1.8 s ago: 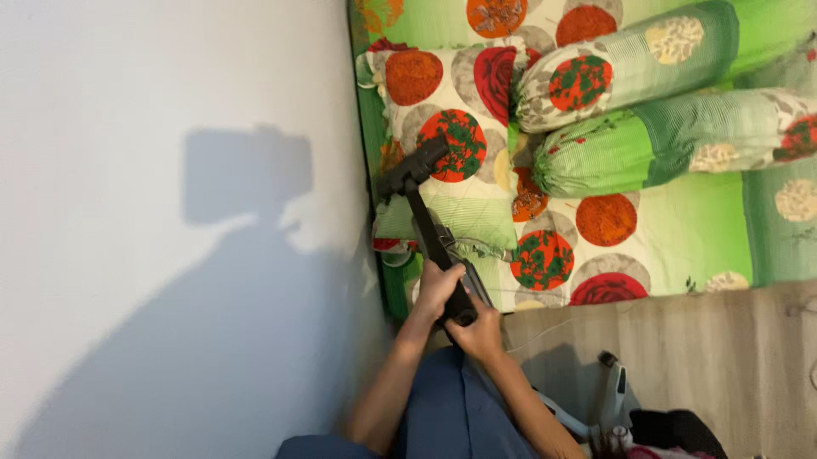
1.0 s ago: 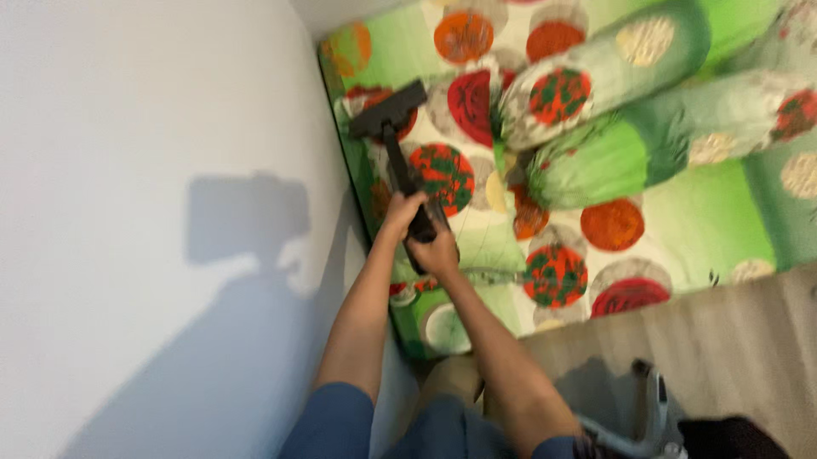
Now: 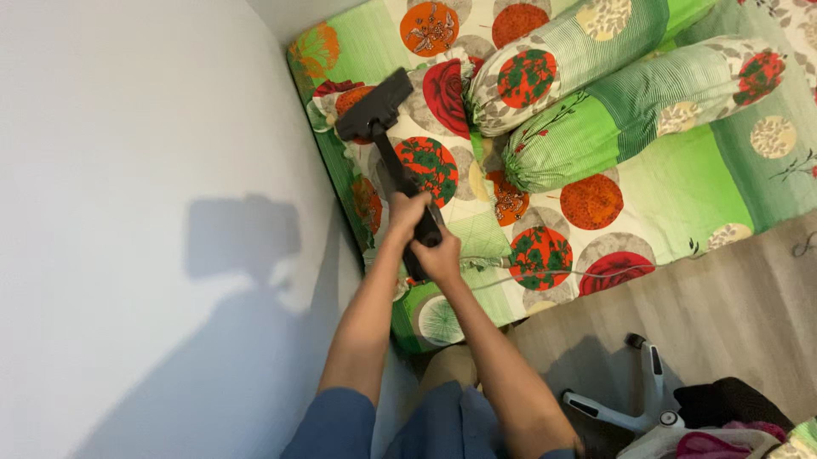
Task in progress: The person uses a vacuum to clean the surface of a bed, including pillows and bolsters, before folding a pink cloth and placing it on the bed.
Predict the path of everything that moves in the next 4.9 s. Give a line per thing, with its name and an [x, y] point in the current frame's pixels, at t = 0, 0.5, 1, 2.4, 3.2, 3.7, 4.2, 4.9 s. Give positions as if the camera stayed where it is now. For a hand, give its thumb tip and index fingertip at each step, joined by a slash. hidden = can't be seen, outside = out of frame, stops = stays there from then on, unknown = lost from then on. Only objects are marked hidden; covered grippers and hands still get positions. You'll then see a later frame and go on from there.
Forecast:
black handheld vacuum cleaner: [400, 179] [392, 164] [396, 161] [399, 247] [388, 268] [386, 275] [390, 287] [427, 346]
left hand: [426, 197]/[422, 201] [411, 170]/[412, 175] [395, 173]/[394, 178] [413, 277]/[413, 281] [407, 304]/[403, 307] [402, 310]/[399, 317] [407, 323]/[404, 327] [447, 376]/[447, 384]
right hand: [414, 240]/[423, 229] [399, 209]/[413, 194] [399, 223]/[407, 196] [413, 337]/[421, 319] [408, 361]/[416, 347] [398, 372]/[405, 356] [406, 385]/[414, 368] [446, 442]/[455, 423]

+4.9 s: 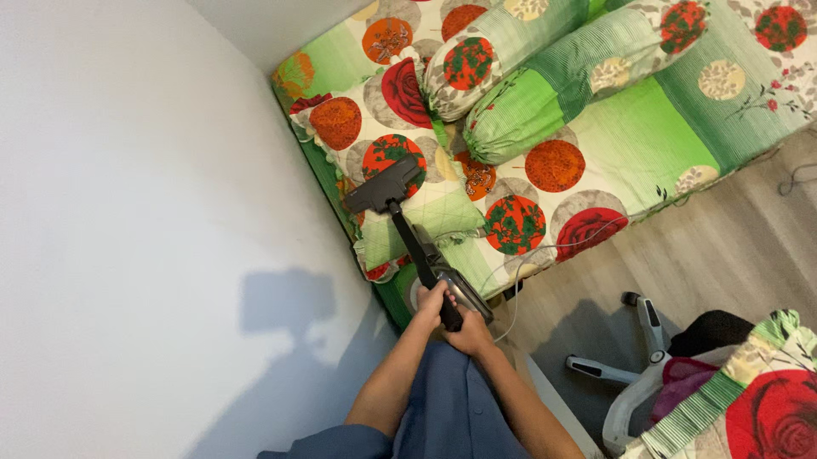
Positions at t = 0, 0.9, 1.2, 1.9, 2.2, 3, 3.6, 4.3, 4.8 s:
black handheld vacuum cleaner: [424, 255] [453, 223] [438, 181] [463, 241] [482, 255] [557, 234] [676, 179] [749, 40] outside
left hand: [446, 283]/[446, 289] [466, 248]/[466, 256] [443, 203]/[442, 209] [477, 271]/[476, 278] [494, 278]/[492, 283] [556, 223]/[559, 227] [630, 160]/[630, 163] [689, 81]/[691, 87] [731, 78]/[733, 82]
right hand: [445, 331]/[453, 317] [464, 289]/[473, 259] [446, 238]/[451, 210] [478, 318]/[484, 308] [490, 323]/[497, 298] [586, 258]/[580, 274] [704, 182]/[677, 188] [809, 49]/[763, 55] outside/[803, 39]

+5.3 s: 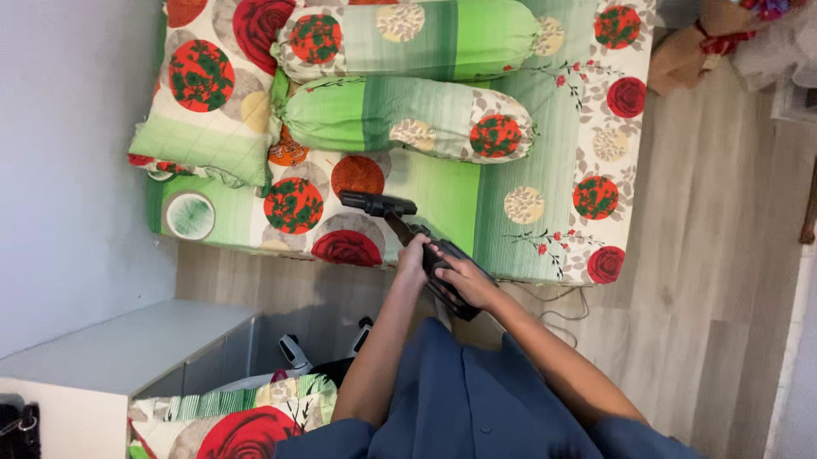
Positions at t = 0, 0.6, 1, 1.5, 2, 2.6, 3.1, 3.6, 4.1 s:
black handheld vacuum cleaner: [429, 251] [480, 200] [531, 197] [538, 193] [541, 183] [489, 171] stops
floral pillow with rose and yellow circle: [232, 427] [232, 427] [232, 427] [232, 427] [232, 427] [232, 427] [232, 427] [319, 388] [301, 366]
left hand: [427, 238]/[428, 242] [485, 211]/[489, 214] [536, 208]/[538, 208] [566, 184]/[574, 193] [551, 193]/[553, 201] [475, 260]/[476, 250] [393, 416]/[391, 403] [377, 445]/[378, 437] [361, 454]/[369, 441]
right hand: [437, 271]/[431, 252] [527, 240]/[517, 219] [577, 229]/[564, 208] [607, 202]/[601, 186] [605, 187]/[610, 163] [522, 239]/[513, 229] [393, 362]/[382, 356] [330, 387]/[341, 390] [308, 380]/[309, 382]

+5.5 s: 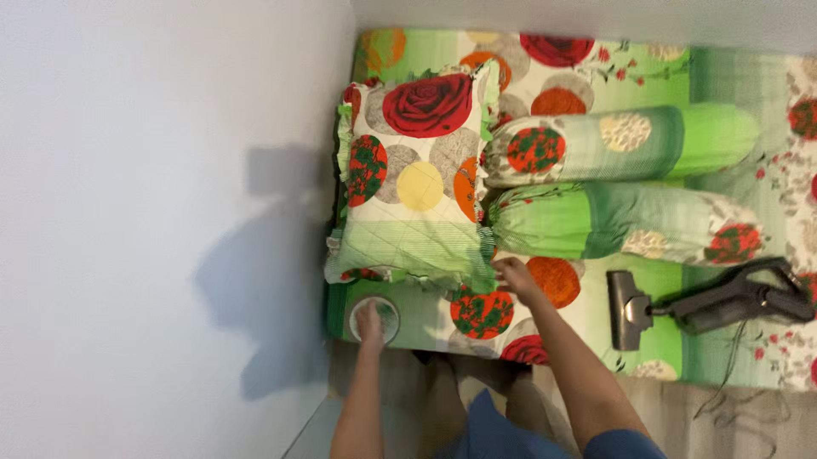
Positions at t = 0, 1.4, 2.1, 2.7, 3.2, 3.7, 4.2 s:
floral pillow with rose and yellow circle: [415, 179] [427, 166] [427, 142] [427, 142] [427, 142] [427, 142] hidden
green floral bolster: [623, 223] [623, 223] [607, 197] [595, 184] [594, 176] [622, 222] [622, 222]
left hand: [369, 295]/[362, 297] [348, 236]/[353, 243] [433, 290]/[422, 288] [479, 218]/[468, 214] [501, 212]/[481, 193] [513, 246]/[505, 231] [596, 382]/[592, 370]
right hand: [492, 258]/[494, 259] [488, 248]/[496, 250] [518, 219]/[515, 207] [620, 239]/[606, 247] [633, 190]/[632, 194] [609, 262]/[609, 258] [627, 441]/[630, 439]

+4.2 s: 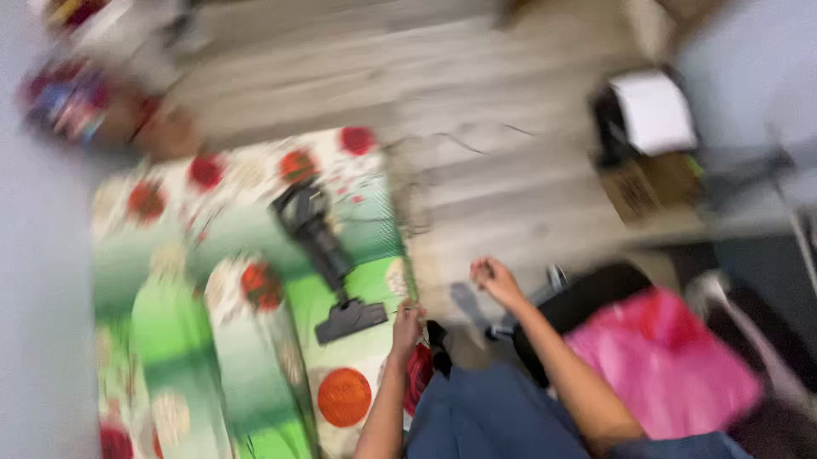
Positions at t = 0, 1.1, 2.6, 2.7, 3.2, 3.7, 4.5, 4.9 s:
folded pink cloth: [664, 363] [563, 378] [641, 402] [700, 382] [596, 238] [550, 47] outside outside
left hand: [417, 306]/[411, 298] [472, 346]/[463, 314] [548, 377]/[560, 359] [581, 369]/[577, 349] [568, 287]/[566, 253] [472, 97]/[471, 52] outside outside
right hand: [475, 272]/[473, 268] [493, 420]/[514, 419] [552, 375]/[565, 363] [599, 372]/[618, 352] [628, 275]/[616, 241] [595, 112]/[587, 86] outside outside

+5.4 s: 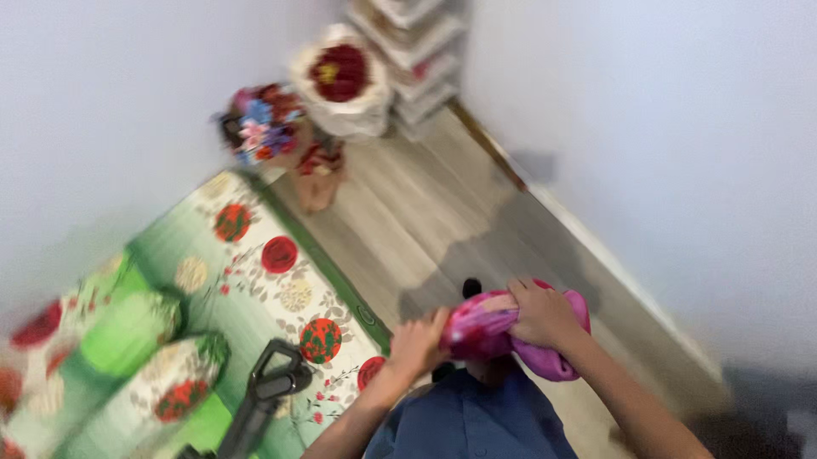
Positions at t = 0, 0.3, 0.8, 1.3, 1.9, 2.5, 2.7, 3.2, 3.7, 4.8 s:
folded pink cloth: [511, 329] [439, 255] [324, 248] [262, 249] [221, 249] [231, 243] [231, 243] [231, 243] [270, 245] [273, 238]
left hand: [449, 354]/[447, 313] [412, 286]/[407, 261] [299, 277]/[273, 290] [267, 289]/[277, 264] [265, 264]/[264, 260] [313, 261]/[318, 263] [311, 261]/[315, 261] [318, 270]/[324, 263] [326, 276]/[344, 282] [307, 252]/[317, 274]
right hand: [505, 320]/[513, 296] [467, 265]/[437, 231] [332, 240]/[324, 224] [244, 234]/[250, 228] [226, 215]/[232, 218] [294, 218]/[303, 220] [294, 218]/[302, 221] [293, 211]/[297, 212] [292, 211]/[286, 212] [283, 210]/[264, 203]

